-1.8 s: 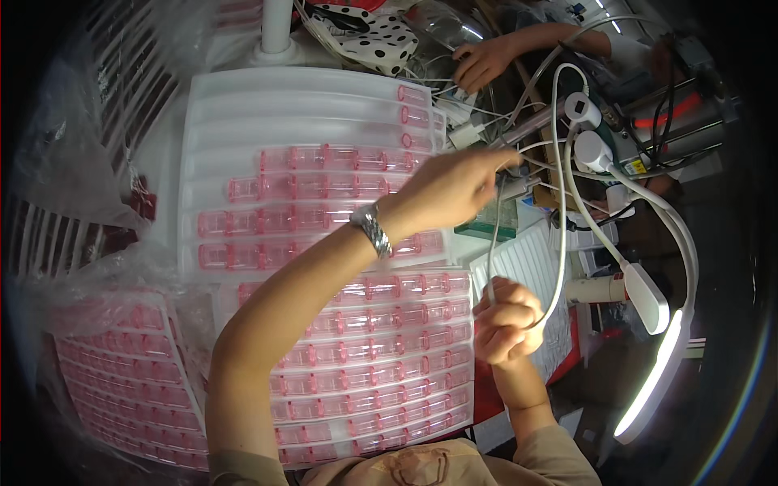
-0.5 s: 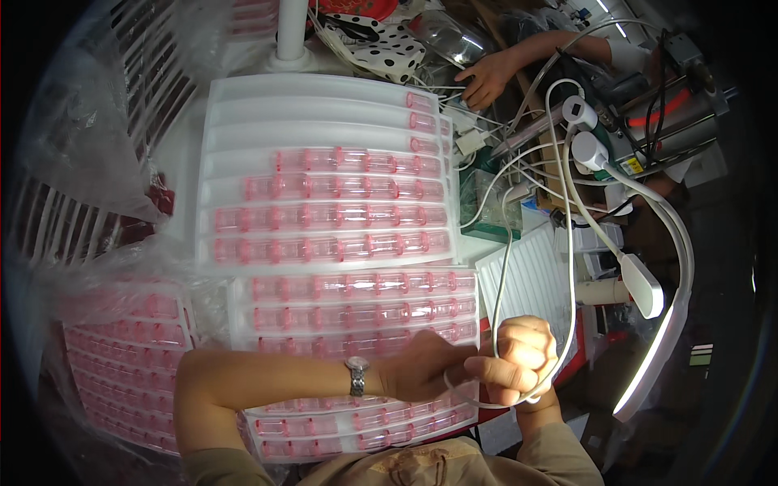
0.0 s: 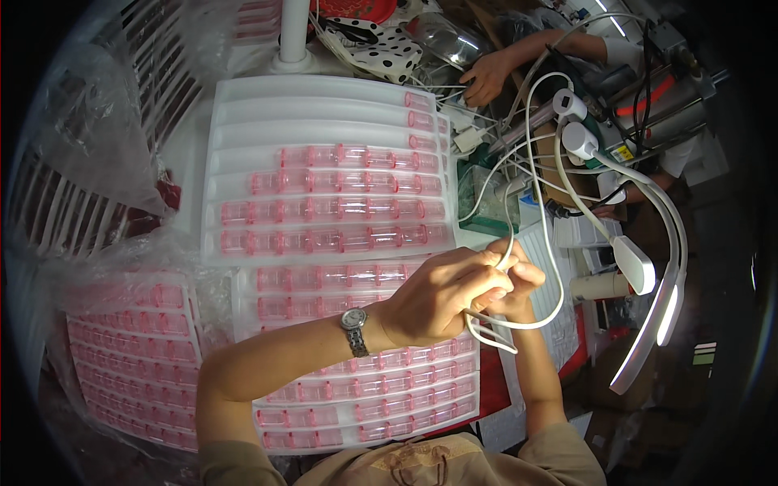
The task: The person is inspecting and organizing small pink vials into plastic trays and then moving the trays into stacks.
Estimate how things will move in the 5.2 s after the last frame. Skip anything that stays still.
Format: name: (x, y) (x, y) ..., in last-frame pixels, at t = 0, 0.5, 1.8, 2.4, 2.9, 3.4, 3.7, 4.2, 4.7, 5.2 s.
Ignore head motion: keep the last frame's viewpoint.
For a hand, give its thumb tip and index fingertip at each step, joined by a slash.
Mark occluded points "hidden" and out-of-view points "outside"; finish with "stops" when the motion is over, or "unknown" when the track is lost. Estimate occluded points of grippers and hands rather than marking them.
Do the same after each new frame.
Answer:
white charging cable: (504, 324) (475, 379) (460, 130) hidden hidden hidden hidden hidden hidden hidden
white gooseneck lamp with long marked head: (643, 340) (643, 340) (643, 340) (643, 340) (676, 320) (675, 329) (682, 303) (660, 276) (667, 290) (596, 296)
second white gooseneck lamp with long head: (670, 310) (670, 310) (670, 310) (670, 310) (672, 288) (689, 278) (676, 293) (652, 315) (661, 298) (684, 308)
left hand: (498, 300)/(499, 292) (464, 379)/(461, 368) (448, 166)/(457, 132) (578, 338)/(572, 290) (664, 329)/(670, 289) (621, 313)/(552, 306) (652, 310)/(601, 302) (632, 309)/(620, 280) (643, 328)/(617, 300) (646, 315)/(556, 324)
right hand: (477, 283)/(506, 248) (515, 171)/(498, 170) (454, 172)/(465, 143) (623, 317)/(614, 293) (662, 318)/(643, 311) (690, 318)/(663, 302) (668, 322)/(644, 314) (630, 338)/(653, 337) (641, 323)/(664, 314) (672, 331)/(692, 310)

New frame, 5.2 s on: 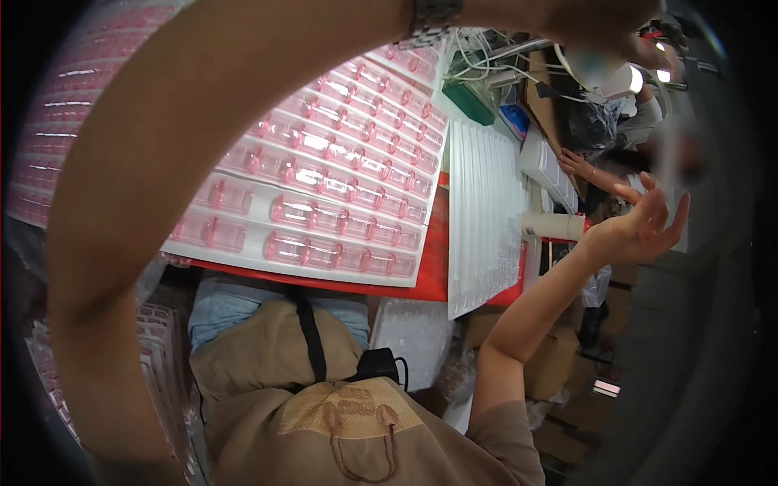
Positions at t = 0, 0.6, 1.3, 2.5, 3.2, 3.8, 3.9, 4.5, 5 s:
white gooseneck lamp with long marked head: (596, 61) (606, 56) (617, 50) (617, 50) (610, 45) (611, 37) (611, 37) (616, 31) (594, 46)
second white gooseneck lamp with long head: (667, 170) (662, 164) (644, 159) (641, 153) (686, 62) (707, 73) stops
left hand: (639, 52)/(571, 8) outside (571, 25)/(558, 7) outside/(523, 12) (639, 32)/(583, 43) outside/(504, 32) (493, 8)/(483, 45) (637, 89)/(610, 9) (637, 92)/(625, 37)
right hand: (659, 186)/(673, 187) (660, 197)/(669, 188) (492, 187)/(502, 185) (617, 153)/(631, 148) (703, 68)/(702, 63) (610, 149)/(609, 155) (542, 186)/(549, 186) (562, 158)/(585, 154) (586, 81)/(601, 74)

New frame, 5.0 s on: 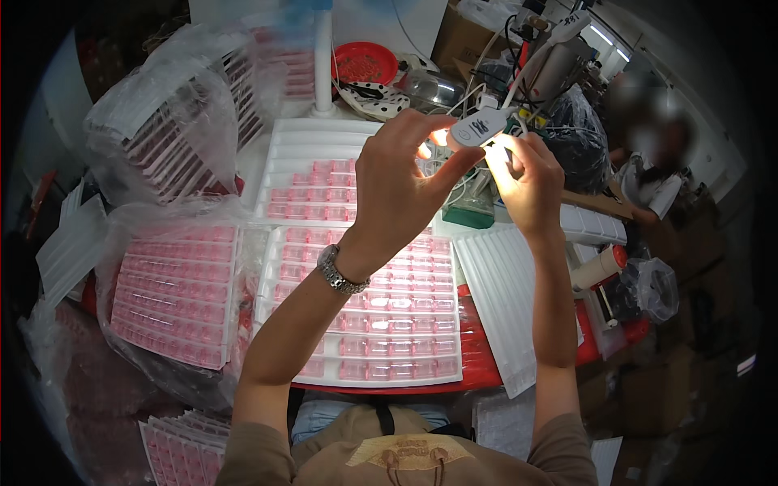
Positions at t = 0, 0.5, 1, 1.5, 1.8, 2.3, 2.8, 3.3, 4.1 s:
white gooseneck lamp with long marked head: (478, 128) (518, 164) (516, 160) (516, 160) (516, 160) (503, 175) (565, 177) (532, 144) (537, 140)
white gooseneck lamp with oval head: (498, 147) (498, 147) (498, 147) (498, 147) (498, 147) (498, 147) (524, 186) (481, 158) (500, 172)
left hand: (484, 163)/(454, 127) (517, 203)/(499, 167) (416, 260)/(416, 252) (412, 389)/(429, 349) (425, 379)/(430, 332) (490, 193)/(504, 206) (521, 166)/(533, 205) (485, 144)/(489, 174) (511, 169)/(510, 181)
right hand: (494, 159)/(498, 144) (561, 226)/(577, 200) (599, 419)/(604, 389) (521, 302)/(530, 287) (526, 297)/(534, 285) (491, 204)/(523, 150) (573, 187)/(567, 163) (516, 169)/(530, 138) (529, 160)/(539, 127)

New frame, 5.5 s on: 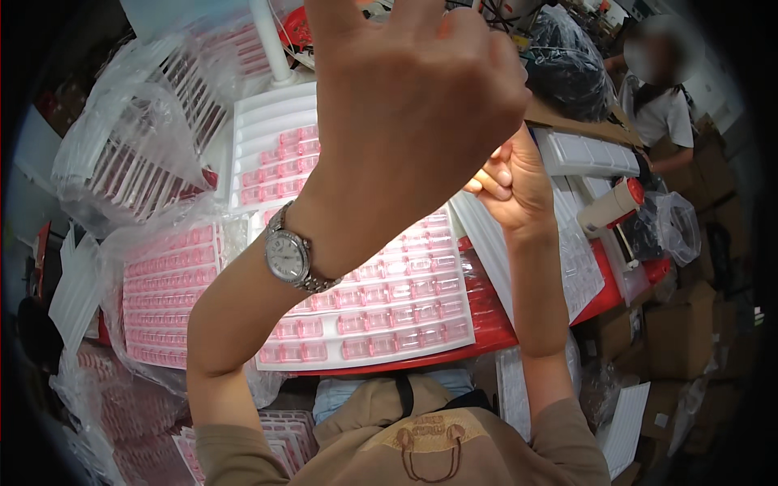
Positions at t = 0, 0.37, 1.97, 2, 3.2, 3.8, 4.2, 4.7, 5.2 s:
white gooseneck lamp with long marked head: hidden (470, 50) (456, 61) (457, 62) (466, 58) (466, 58) (449, 36) (449, 40) (376, 108)
left hand: (479, 59)/(444, 74) (482, 57)/(429, 47) (455, 110)/(467, 46) (459, 108)/(470, 45) (444, 149)/(479, 186) (467, 101)/(456, 118) (548, 93)/(493, 6) (548, 81)/(520, 7) (445, 205)/(402, 160)
right hand: (496, 104)/(498, 148) (495, 95)/(504, 146) (570, 254)/(576, 248) (570, 254)/(576, 248) (574, 248)/(580, 244) (580, 252)/(586, 247) (580, 248)/(587, 242) stops

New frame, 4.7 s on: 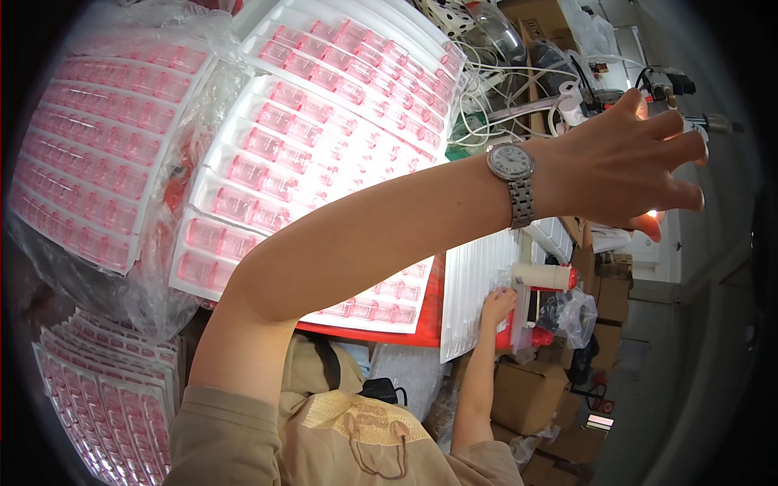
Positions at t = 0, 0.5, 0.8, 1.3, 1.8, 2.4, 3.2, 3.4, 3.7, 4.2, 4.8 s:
white gooseneck lamp with long marked head: (656, 176) (635, 182) stops
small pink vial: hidden hidden (268, 250) (268, 250) (268, 250) (268, 250) (307, 277) (272, 263) (294, 257) (294, 267) (294, 267)
small pink vial: hidden hidden (261, 282) (261, 282) (261, 282) (261, 282) hidden hidden hidden (297, 327) (309, 324)
left hand: (656, 229)/(685, 204) (564, 239)/(556, 182) (223, 455)/(567, 329) outside/(525, 386) (326, 286)/(319, 270) (195, 237)/(183, 189) (304, 290)/(304, 260) (276, 277)/(278, 250) (281, 275)/(295, 247) (291, 336)/(296, 307) (310, 333)/(308, 307)
right hand: (496, 291)/(503, 290) (502, 289)/(509, 288) (501, 292)/(508, 291) (499, 283)/(506, 283) (510, 284)/(515, 276) (447, 262)/(439, 253) (318, 287)/(325, 258) (346, 321)/(348, 274) (491, 286)/(499, 279) (339, 321)/(330, 317) (341, 291)/(337, 288)

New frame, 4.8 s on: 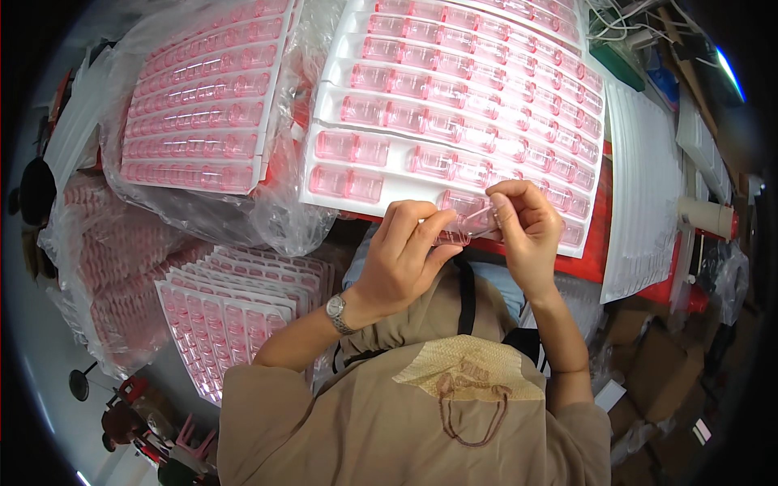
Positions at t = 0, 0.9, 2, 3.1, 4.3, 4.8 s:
small pink vial: (453, 234) (418, 200) stops
small pink vial: (371, 151) (371, 151) (374, 158) (397, 156) stops
small pink vial: (365, 186) hidden hidden (356, 186) (428, 257) (381, 190)
small pink vial: (334, 146) (334, 146) (334, 146) (334, 146) (334, 146) (351, 166)
left hand: (457, 247)/(453, 213) (415, 208)/(429, 181) (375, 175)/(373, 148) (374, 207)/(376, 180) (435, 275)/(428, 235) (370, 189)/(377, 161)
right hand: (493, 198)/(489, 196) (660, 219)/(666, 219) (595, 178)/(596, 158) (459, 161)/(454, 145) (451, 243)/(453, 220) (496, 184)/(494, 159)

